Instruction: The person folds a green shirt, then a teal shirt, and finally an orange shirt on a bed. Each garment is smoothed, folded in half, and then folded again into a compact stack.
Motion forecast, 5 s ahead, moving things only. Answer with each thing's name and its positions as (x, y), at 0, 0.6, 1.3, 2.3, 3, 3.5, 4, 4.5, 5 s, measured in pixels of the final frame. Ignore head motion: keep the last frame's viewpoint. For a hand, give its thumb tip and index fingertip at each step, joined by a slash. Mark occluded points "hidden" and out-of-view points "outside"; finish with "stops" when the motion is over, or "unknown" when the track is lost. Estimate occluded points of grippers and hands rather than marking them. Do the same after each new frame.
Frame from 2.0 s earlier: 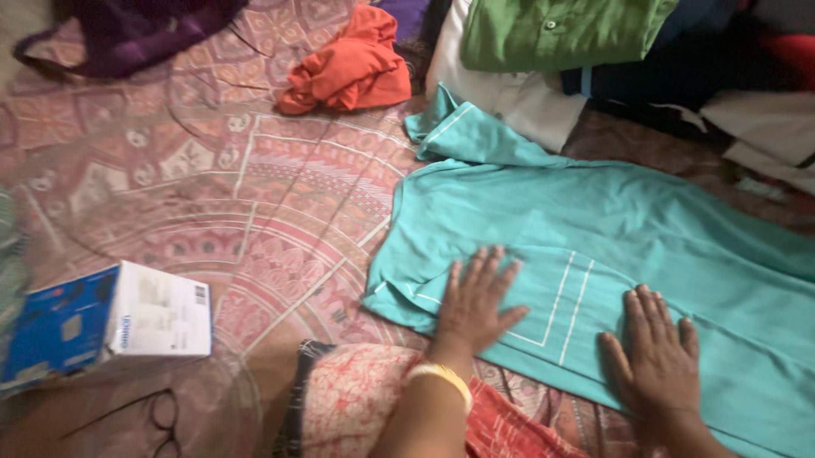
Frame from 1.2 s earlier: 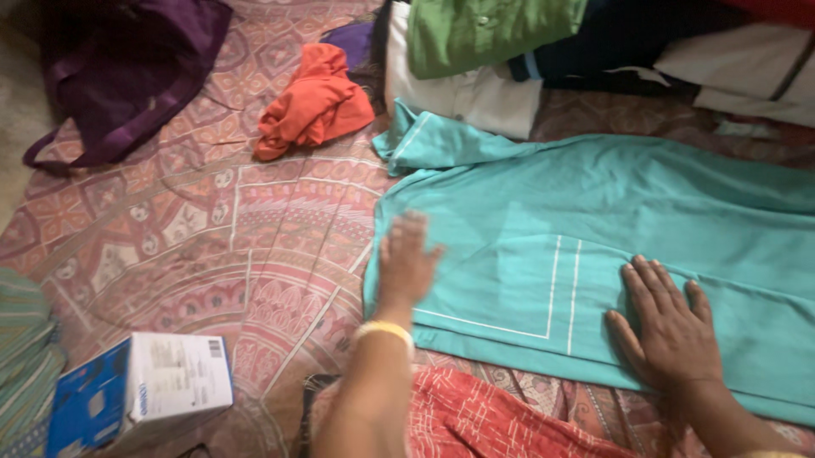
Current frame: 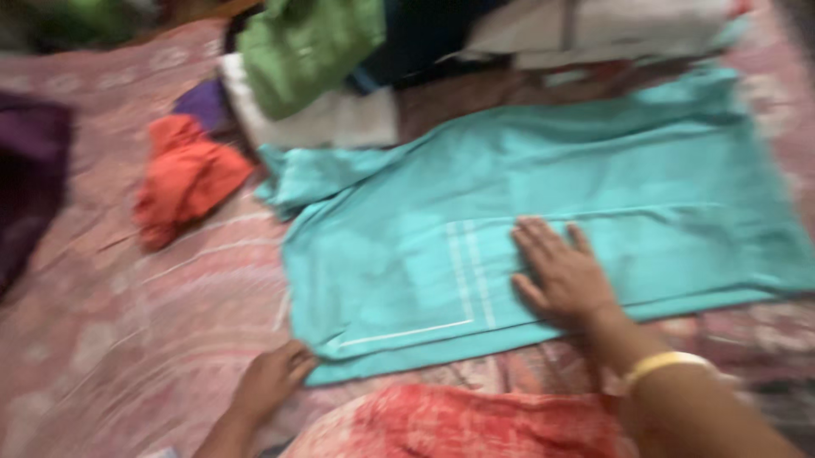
left hand: (313, 365)/(307, 359) (407, 311)/(395, 267) (450, 293)/(418, 256) (450, 293)/(426, 258) (453, 293)/(426, 258) (454, 295)/(425, 259) (354, 276)/(314, 257) (360, 259)/(331, 233) (343, 220)/(311, 205)
right hand: (518, 276)/(520, 226) (516, 273)/(520, 225) (513, 270)/(517, 222) (608, 213)/(633, 155) (563, 242)/(580, 190) (540, 262)/(549, 212) (539, 268)/(548, 217) (541, 268)/(550, 218) (546, 268)/(553, 218)

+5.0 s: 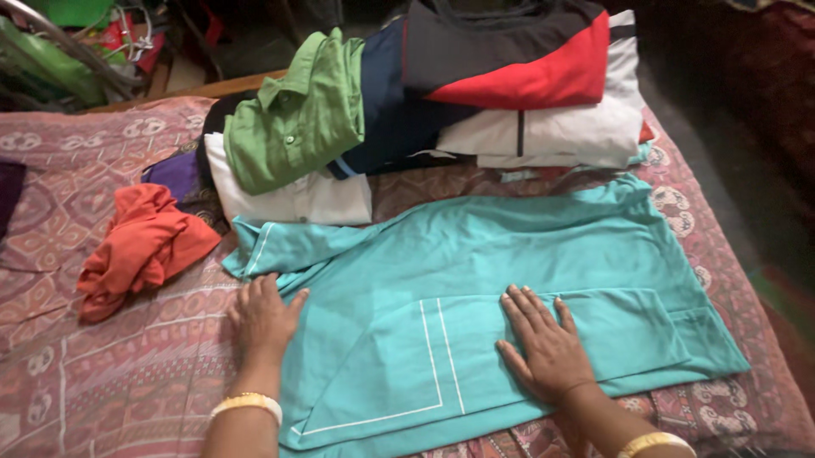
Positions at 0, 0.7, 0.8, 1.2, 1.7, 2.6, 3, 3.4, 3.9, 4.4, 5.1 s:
teal long-sleeved shirt: (471, 308) (466, 306) (465, 304) (471, 306) (477, 332) (478, 329) (471, 309) (475, 332) (478, 336) (454, 348) (454, 335)
left hand: (304, 291)/(273, 274) (261, 268)/(254, 275) (257, 267)/(252, 273) (243, 295)/(236, 293) (281, 367)/(269, 359) (266, 297)/(268, 298) (237, 264)/(245, 263) (249, 347)/(253, 335) (307, 369)/(287, 360) (307, 356)/(288, 364) (315, 356)/(298, 353)
right hand: (501, 344)/(506, 296) (613, 202)/(585, 181) (611, 202)/(601, 199) (633, 196)/(615, 193) (654, 260)/(629, 250) (598, 243)/(597, 240) (587, 178)/(586, 165) (650, 252)/(634, 245) (637, 299)/(608, 275) (328, 303)/(336, 269) (428, 403)/(414, 381)

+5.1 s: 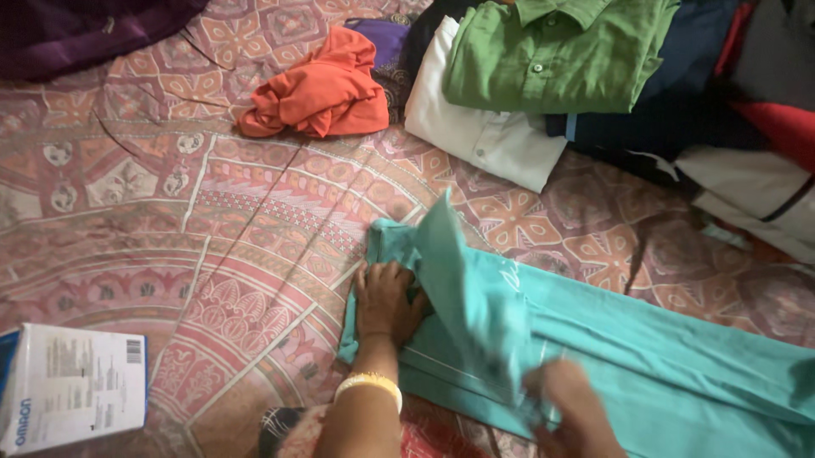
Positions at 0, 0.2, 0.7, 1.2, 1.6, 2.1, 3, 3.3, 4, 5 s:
teal long-sleeved shirt: (592, 363) (596, 365) (601, 365) (604, 372) (607, 370) (592, 369) (585, 359) (581, 359) (570, 354) (563, 350)
left hand: (427, 293)/(411, 280) (412, 295)/(414, 281) (417, 294)/(409, 281) (416, 298)/(410, 283) (427, 292)/(414, 279) (427, 289)/(413, 278) (421, 281)/(412, 273) (424, 278)/(415, 273) (422, 279)/(416, 272) (403, 284)/(398, 273)
right hand: (528, 407)/(526, 379) (528, 445)/(527, 409) (431, 318)/(431, 308) (435, 314)/(435, 311) (549, 315)/(553, 312) (687, 413)/(702, 392) (729, 423)/(744, 401) (719, 409)/(726, 357) outside (807, 439)/(763, 399)

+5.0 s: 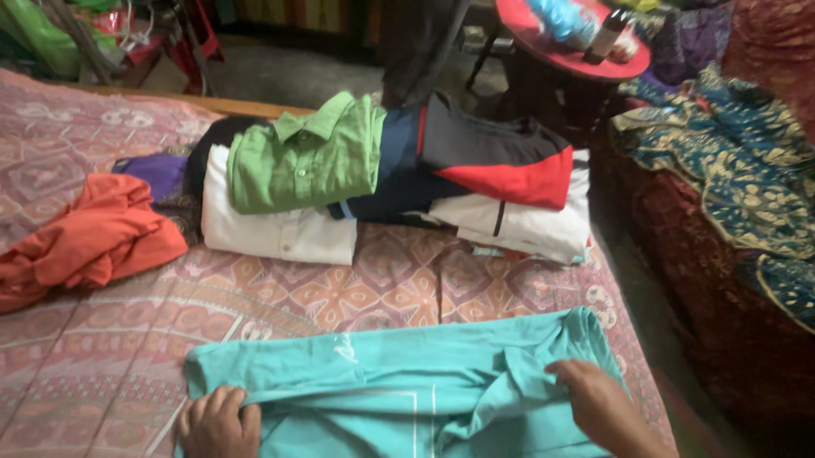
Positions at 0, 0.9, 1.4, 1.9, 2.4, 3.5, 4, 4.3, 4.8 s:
teal long-sleeved shirt: (414, 397) (423, 409) (435, 416) (443, 407) (449, 413) (459, 400) (459, 402) (454, 403) (452, 404)
left hand: (250, 401)/(241, 391) (255, 398)/(250, 395) (239, 394)/(238, 384) (236, 386)/(232, 392) (264, 374)/(240, 356) (337, 429)/(348, 421) (332, 437)/(325, 415) (282, 410)/(264, 389) (256, 398)/(270, 379)
right hand: (578, 385)/(547, 369) (514, 401)/(534, 384) (622, 363)/(612, 356) (625, 395)/(607, 384) (615, 387)/(590, 367) (462, 405)/(473, 368) stops

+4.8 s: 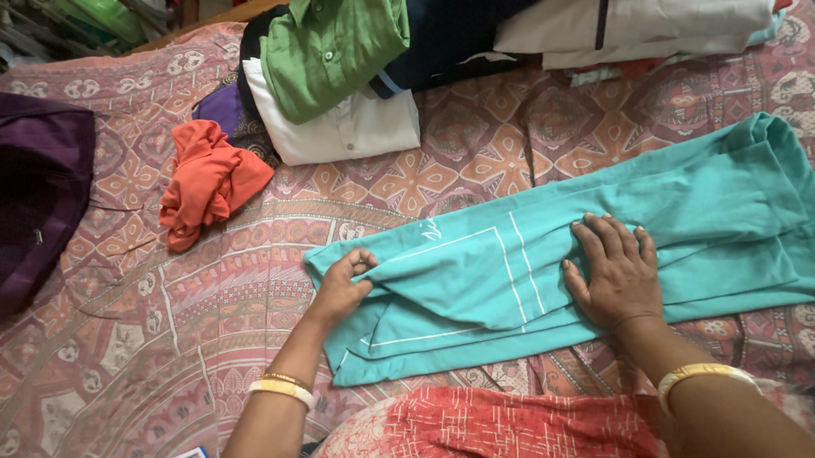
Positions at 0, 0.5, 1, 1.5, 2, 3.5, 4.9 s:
teal long-sleeved shirt: (558, 261) (556, 261) (557, 263) (560, 264) (548, 264) (513, 273) (502, 272)
left hand: (369, 285)/(374, 268) (373, 296)/(383, 275) (348, 291)/(369, 283) (407, 277)/(399, 246) (407, 269)/(392, 242) (468, 297)/(449, 266) (468, 294)/(449, 263)
right hand: (568, 264)/(579, 224) (567, 263)/(578, 223) (567, 263)/(577, 224) (568, 264)/(578, 223) (532, 283)/(548, 237) (737, 183)/(768, 143) (731, 179)/(728, 159)

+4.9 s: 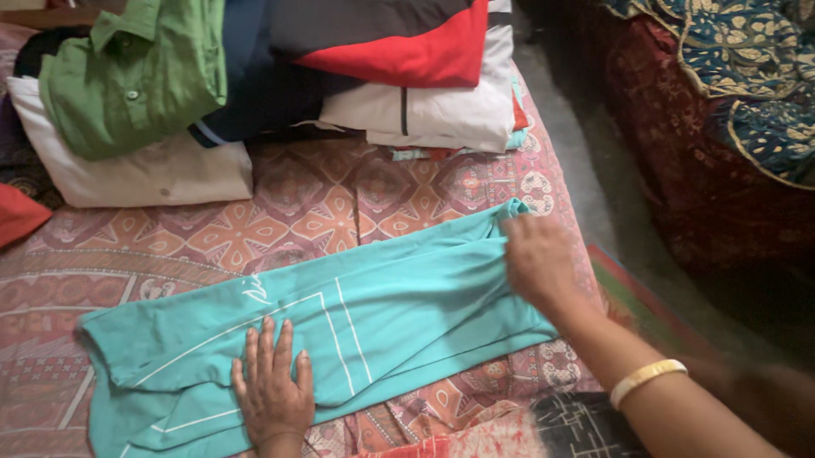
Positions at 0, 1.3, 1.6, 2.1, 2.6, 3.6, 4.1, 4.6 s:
teal long-sleeved shirt: (337, 328) (342, 333) (360, 333) stops
left hand: (305, 355)/(285, 322) (309, 358)/(288, 324) (308, 357)/(285, 323) (310, 358)/(287, 326) (173, 336)/(108, 323) (234, 321)/(192, 296) (267, 331)/(224, 300) (262, 327)/(221, 297)
right hand: (508, 247)/(505, 233) (495, 259)/(503, 215) (398, 335)/(393, 287) (378, 340)/(390, 291) (381, 335)/(389, 289) (373, 336)/(383, 288) (387, 301)/(398, 254) (412, 293)/(428, 250)

